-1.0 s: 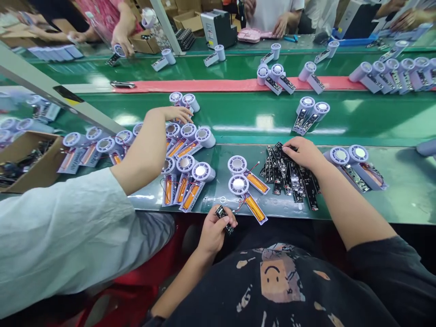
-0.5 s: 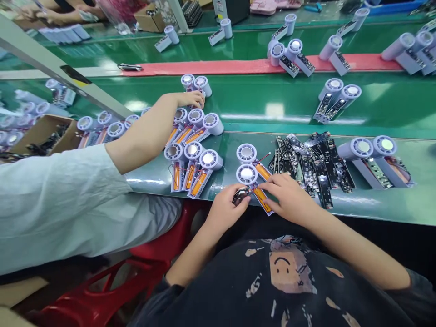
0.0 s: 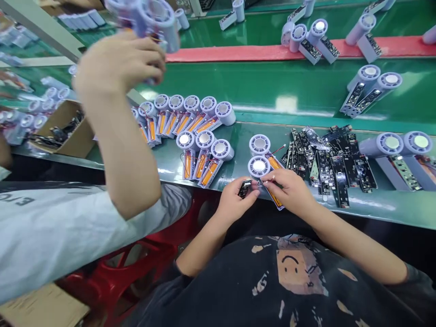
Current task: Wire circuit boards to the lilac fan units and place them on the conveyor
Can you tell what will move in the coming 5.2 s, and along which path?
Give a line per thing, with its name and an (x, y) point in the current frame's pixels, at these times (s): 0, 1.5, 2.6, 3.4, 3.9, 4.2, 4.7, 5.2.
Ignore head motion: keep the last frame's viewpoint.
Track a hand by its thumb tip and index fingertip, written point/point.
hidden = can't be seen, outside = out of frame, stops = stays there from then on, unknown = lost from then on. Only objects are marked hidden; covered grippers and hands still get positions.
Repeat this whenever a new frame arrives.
black circuit board: (245, 189) (254, 188) (238, 180) (241, 185) stops
left hand: (259, 190)/(256, 184) (254, 186)/(258, 184) (256, 183)/(251, 182) (255, 186)/(251, 188) (254, 187)/(252, 189) (254, 189)/(254, 190) (246, 188)/(249, 192) unknown
right hand: (265, 181)/(258, 183) (267, 174)/(263, 175) (271, 178)/(265, 171) (256, 184)/(254, 186) (257, 182)/(256, 184) (259, 184)/(256, 186) (259, 183)/(258, 185) (255, 182)/(256, 186)

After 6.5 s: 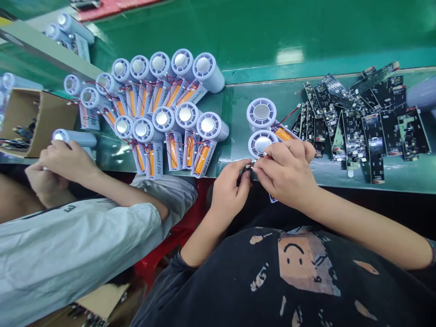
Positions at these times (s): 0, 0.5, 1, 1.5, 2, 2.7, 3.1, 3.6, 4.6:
black circuit board: (246, 169) (248, 170) (243, 170) (249, 181) (248, 176) (249, 173) (249, 175) (250, 172) (252, 169)
left hand: (246, 172)/(253, 162) (248, 174)/(256, 163) (248, 173)/(250, 162) (257, 181)/(255, 178) (255, 180)/(248, 165) (253, 177)/(254, 172) (256, 176)/(255, 175) (256, 174)/(255, 175) (256, 174)/(249, 165)
right hand: (257, 165)/(260, 169) (258, 164)/(261, 168) (276, 159)/(265, 155) (262, 176)/(259, 180) (261, 172)/(258, 174) (260, 171)/(256, 175) (259, 168)/(257, 172) (258, 171)/(257, 173) (263, 165)/(262, 172)

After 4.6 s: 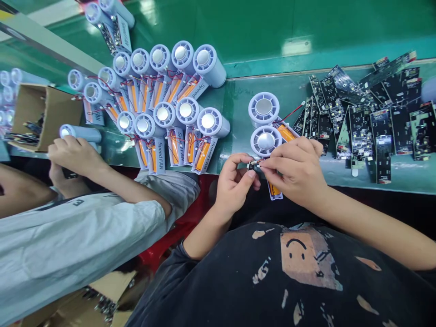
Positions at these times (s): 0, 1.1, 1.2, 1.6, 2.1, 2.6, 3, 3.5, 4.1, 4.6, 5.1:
black circuit board: (251, 166) (251, 169) (251, 167) (251, 167) (251, 168) (253, 168) (252, 168) (252, 166) (252, 165) (255, 170) (271, 185)
left hand: (255, 171)/(249, 163) (259, 172)/(253, 165) (256, 170)/(249, 161) (257, 170)/(248, 164) (257, 171)/(253, 164) (258, 171)/(257, 165) (257, 168)/(258, 167) (256, 165)/(258, 168) (255, 167)/(253, 161) (258, 171)/(258, 166) (279, 233)/(257, 165)
right hand: (263, 162)/(262, 170) (263, 164)/(266, 170) (262, 167)/(266, 165) (259, 162)/(259, 167) (262, 162)/(267, 171) (265, 161)/(268, 170) (262, 164)/(263, 168) (261, 161)/(260, 166) (260, 160)/(263, 164) (260, 158)/(261, 165) (265, 193)/(282, 197)

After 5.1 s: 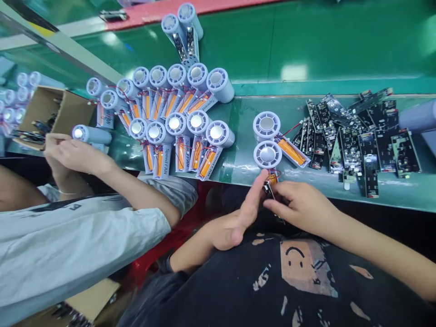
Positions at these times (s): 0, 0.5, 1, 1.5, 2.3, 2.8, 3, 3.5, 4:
black circuit board: (272, 194) (283, 198) (284, 198) (289, 193) (289, 187) (288, 188) (289, 187) (288, 187) (282, 175)
left hand: (280, 238)/(261, 175) (275, 183)/(278, 174) (272, 179)/(266, 178) (264, 175)/(266, 176) (264, 170)/(271, 149) (264, 184)/(266, 176) (262, 183)/(265, 175) (262, 182)/(266, 171) (259, 170)/(278, 157)
right hand: (266, 201)/(281, 206) (270, 197)/(263, 198) (278, 189)/(266, 197) (279, 183)/(273, 193) (277, 178)/(273, 186) (279, 179)/(276, 186) (278, 180)/(276, 187) (278, 181)/(276, 188) (278, 178)/(275, 174)

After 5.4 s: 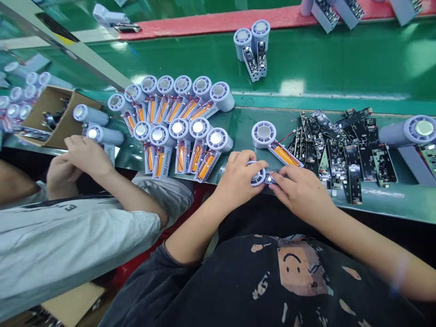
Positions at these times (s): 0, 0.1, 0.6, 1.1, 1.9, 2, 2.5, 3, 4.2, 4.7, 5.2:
lilac handheld fan unit: (264, 177) (264, 178) (265, 178) (270, 183) (271, 183) (274, 184) outside (426, 166) (431, 142) (431, 142) hidden
lilac handheld fan unit: (272, 143) (272, 143) (272, 143) (272, 143) (272, 143) (272, 143) (272, 143) (272, 143) (272, 143) (274, 148) (268, 162)
black circuit board: (272, 179) (272, 180) (274, 181) (297, 191) (292, 191) (288, 191) hidden outside outside outside hidden
left hand: (262, 179)/(266, 166) (262, 179)/(267, 167) (263, 179)/(267, 168) (266, 182)/(268, 176) (267, 183)/(270, 177) (269, 184)/(275, 171) (261, 180)/(267, 162) (289, 178)/(300, 175) (269, 164)/(276, 159) (271, 150)/(274, 150) (263, 164)/(271, 165)
right hand: (272, 184)/(270, 176) (272, 184)/(270, 176) (270, 183)/(268, 177) (281, 193)/(288, 170) (287, 192)/(287, 175) (282, 190)/(283, 180) outside (413, 193)/(413, 186) (389, 184)/outside (325, 201)/(323, 196) (310, 207)/(304, 202)

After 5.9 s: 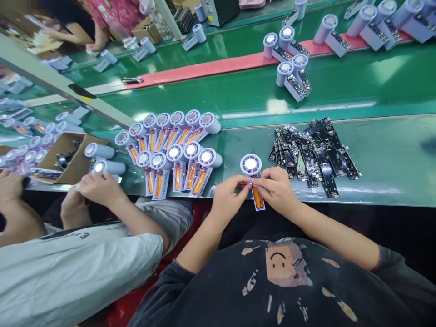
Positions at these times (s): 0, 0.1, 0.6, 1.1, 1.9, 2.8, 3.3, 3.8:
black circuit board: hidden hidden hidden (315, 152) (224, 202) (242, 191) (246, 191) (247, 185)
left hand: (250, 185)/(249, 182) (245, 185)/(249, 182) (302, 170)/(300, 174) (302, 170)/(300, 172) (226, 190)/(227, 183) (243, 191)/(249, 183) (246, 192)/(251, 181) (240, 191)/(253, 185)
right hand: (254, 182)/(250, 183) (254, 184)/(250, 186) (252, 191)/(249, 189) (252, 189)/(248, 189) (253, 185)/(250, 188) (250, 186)/(254, 193) (252, 184)/(253, 189) (263, 181)/(258, 180)

